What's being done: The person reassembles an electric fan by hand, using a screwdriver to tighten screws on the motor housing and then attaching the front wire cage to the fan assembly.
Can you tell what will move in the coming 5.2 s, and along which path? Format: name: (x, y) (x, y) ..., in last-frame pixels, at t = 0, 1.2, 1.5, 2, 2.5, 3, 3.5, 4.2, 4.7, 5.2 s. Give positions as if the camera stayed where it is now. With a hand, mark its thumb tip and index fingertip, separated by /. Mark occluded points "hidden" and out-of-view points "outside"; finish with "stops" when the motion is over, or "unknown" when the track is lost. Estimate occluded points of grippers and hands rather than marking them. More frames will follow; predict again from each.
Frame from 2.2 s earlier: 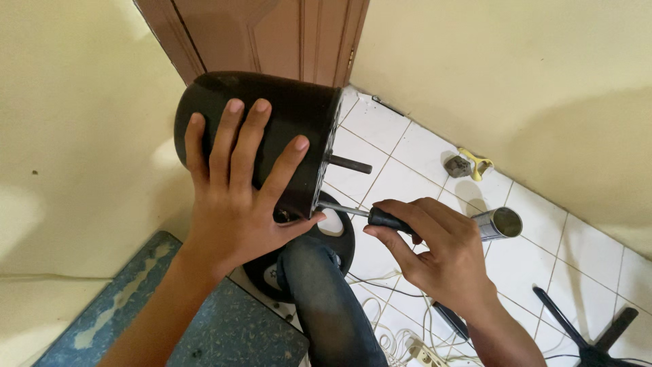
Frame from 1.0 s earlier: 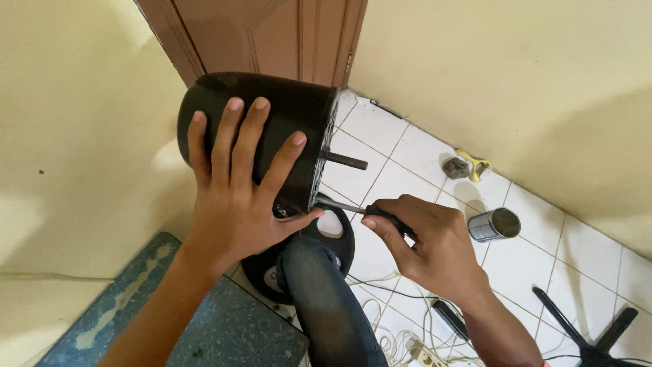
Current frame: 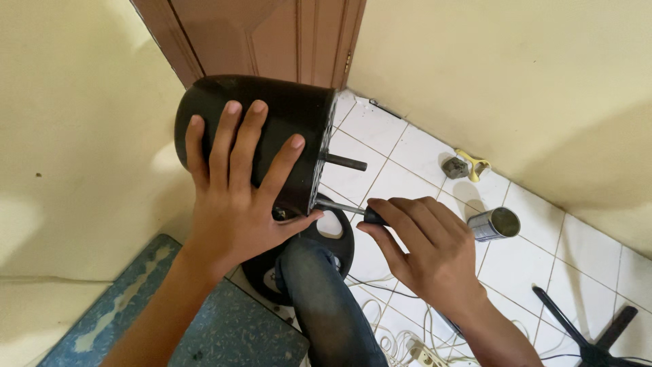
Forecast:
right hand: (365, 225)/(379, 204) (365, 225)/(377, 209) (367, 223)/(377, 211) (368, 221)/(373, 214) (371, 216)/(368, 215) (362, 233)/(375, 204) (367, 226)/(380, 201) (368, 232)/(381, 208) stops

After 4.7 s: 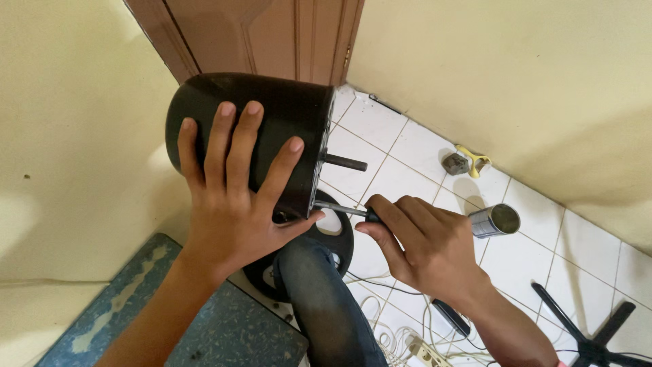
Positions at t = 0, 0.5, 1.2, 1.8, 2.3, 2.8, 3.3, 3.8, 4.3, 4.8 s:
black-handled screwdriver: (371, 214) (370, 212) (371, 211) (373, 210) (378, 205) (377, 203) (375, 201) (378, 198) (372, 195) (369, 196)
left hand: (320, 215)/(298, 140) (321, 215)/(298, 142) (321, 215)/(297, 140) (321, 210)/(294, 137) (324, 206)/(297, 136) (325, 206)/(299, 136) (323, 203)/(297, 133) stops
right hand: (361, 226)/(376, 202) (363, 223)/(375, 202) (362, 219)/(370, 208) (356, 225)/(368, 197) (363, 210)/(366, 190) (347, 210)/(382, 211) (348, 208)/(377, 207) (351, 205)/(390, 197) (344, 202)/(400, 208) (343, 205)/(396, 206)

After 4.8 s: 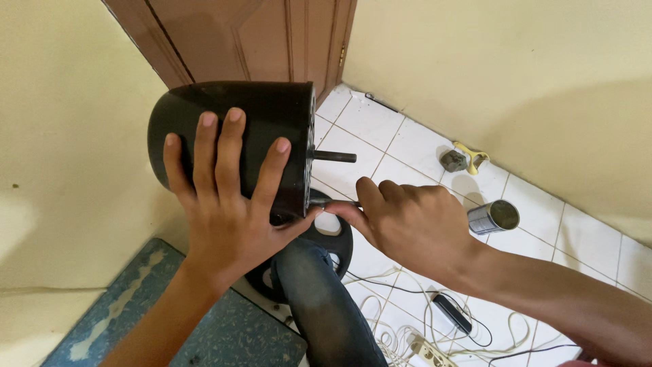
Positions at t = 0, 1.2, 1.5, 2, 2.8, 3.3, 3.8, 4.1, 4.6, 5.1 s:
black fan motor housing: (235, 145) (237, 145) (237, 146) (237, 148) (235, 146) (235, 147) (237, 141) (241, 131) (246, 127) (252, 126)
left hand: (317, 208)/(284, 140) (319, 210)/(284, 141) (318, 209)/(284, 140) (313, 204)/(285, 140) (313, 207)/(286, 143) (312, 206)/(285, 143) (302, 207)/(279, 141) (292, 203)/(264, 148) (278, 196)/(249, 146) (264, 198)/(237, 144)
right hand: (334, 214)/(387, 215) (335, 214)/(379, 214) (336, 215)/(378, 212) (333, 211)/(377, 213) (334, 212)/(373, 211) (333, 210)/(375, 214) (337, 212)/(356, 207) (343, 203)/(361, 202) (328, 210)/(347, 182) (331, 207)/(328, 183)

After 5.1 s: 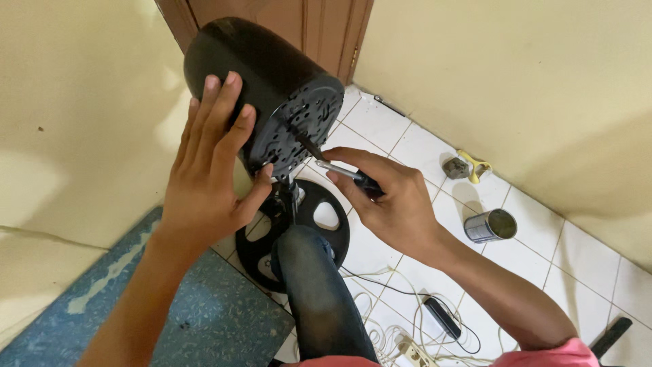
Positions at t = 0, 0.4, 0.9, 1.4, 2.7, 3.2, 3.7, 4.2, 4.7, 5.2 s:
black-handled screwdriver: (362, 179) (342, 190) (358, 135) (346, 130) (342, 130) (341, 145) (337, 146) (344, 152) (349, 153) (372, 169)
left hand: (269, 166)/(250, 106) (252, 160)/(240, 102) (257, 128)/(226, 83) (247, 111)/(245, 73) (233, 97)/(221, 62) (242, 103)/(231, 64) (239, 109)/(219, 61) (205, 123)/(207, 77) (208, 123)/(212, 79) (213, 129)/(210, 84)
right hand: (332, 177)/(331, 155) (313, 194)/(306, 164) (322, 127)/(334, 99) (303, 121)/(311, 78) (313, 109)/(323, 70) (308, 128)/(330, 82) (303, 129)/(328, 77) (316, 132)/(335, 85) (321, 133)/(337, 92) (342, 146)/(357, 137)

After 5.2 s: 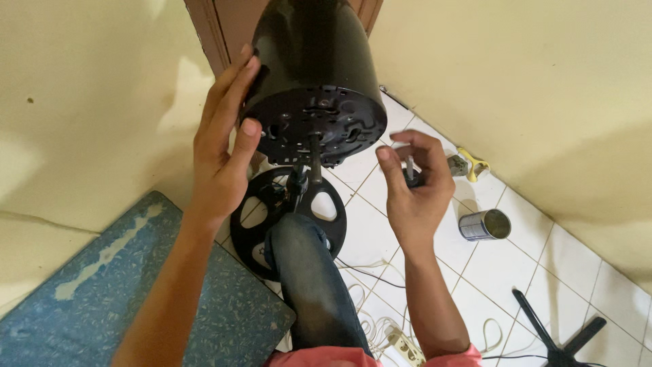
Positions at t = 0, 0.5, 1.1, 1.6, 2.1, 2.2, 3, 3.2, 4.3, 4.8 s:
black fan motor housing: (315, 77) (310, 76) (298, 80) (295, 83) (298, 86) (296, 88) (291, 91) (297, 89) (312, 83) (309, 81)
black-handled screwdriver: (412, 175) (387, 209) (365, 206) (370, 201) (374, 193) (374, 193) (376, 199) (385, 191) (398, 139) (398, 151)
left hand: (256, 122)/(253, 70) (271, 132)/(265, 88) (310, 159)/(293, 108) (313, 165)/(293, 111) (322, 186)/(304, 121) (322, 186)/(303, 123) (319, 175)/(298, 120) (313, 169)/(293, 113) (259, 137)/(248, 81) (255, 152)/(225, 101)
right hand: (381, 148)/(397, 139) (375, 218)/(385, 202) (358, 214)/(358, 184) (366, 206)/(364, 179) (370, 195)/(378, 188) (372, 197)/(381, 190) (367, 198)/(373, 192) (371, 189)/(379, 182) (378, 135)/(393, 106) (382, 147)/(392, 122)

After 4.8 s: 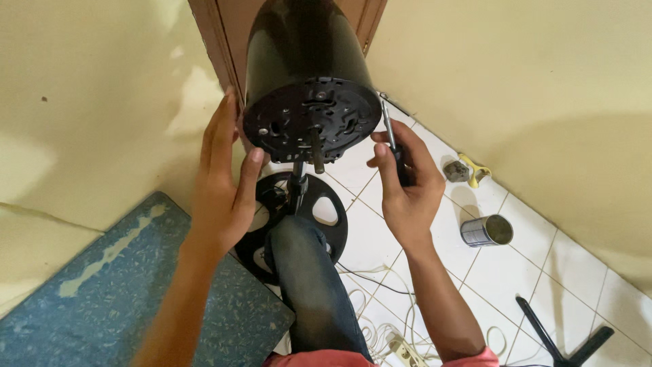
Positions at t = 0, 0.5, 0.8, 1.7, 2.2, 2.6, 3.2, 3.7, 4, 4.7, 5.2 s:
black-handled screwdriver: (395, 150) (359, 214) (305, 257) (186, 351) (194, 351) (205, 338) (201, 340) (195, 358) (195, 358) (195, 358) hidden
left hand: (256, 147)/(229, 96) (230, 230)/(212, 193) (199, 290)/(179, 258) outside outside outside outside outside outside outside outside
right hand: (380, 145)/(389, 122) (343, 213)/(353, 190) (308, 268)/(296, 235) (195, 366)/(178, 351) outside/(186, 350) (209, 359)/(200, 342) (203, 362)/(189, 346) outside/(183, 349) outside outside outside

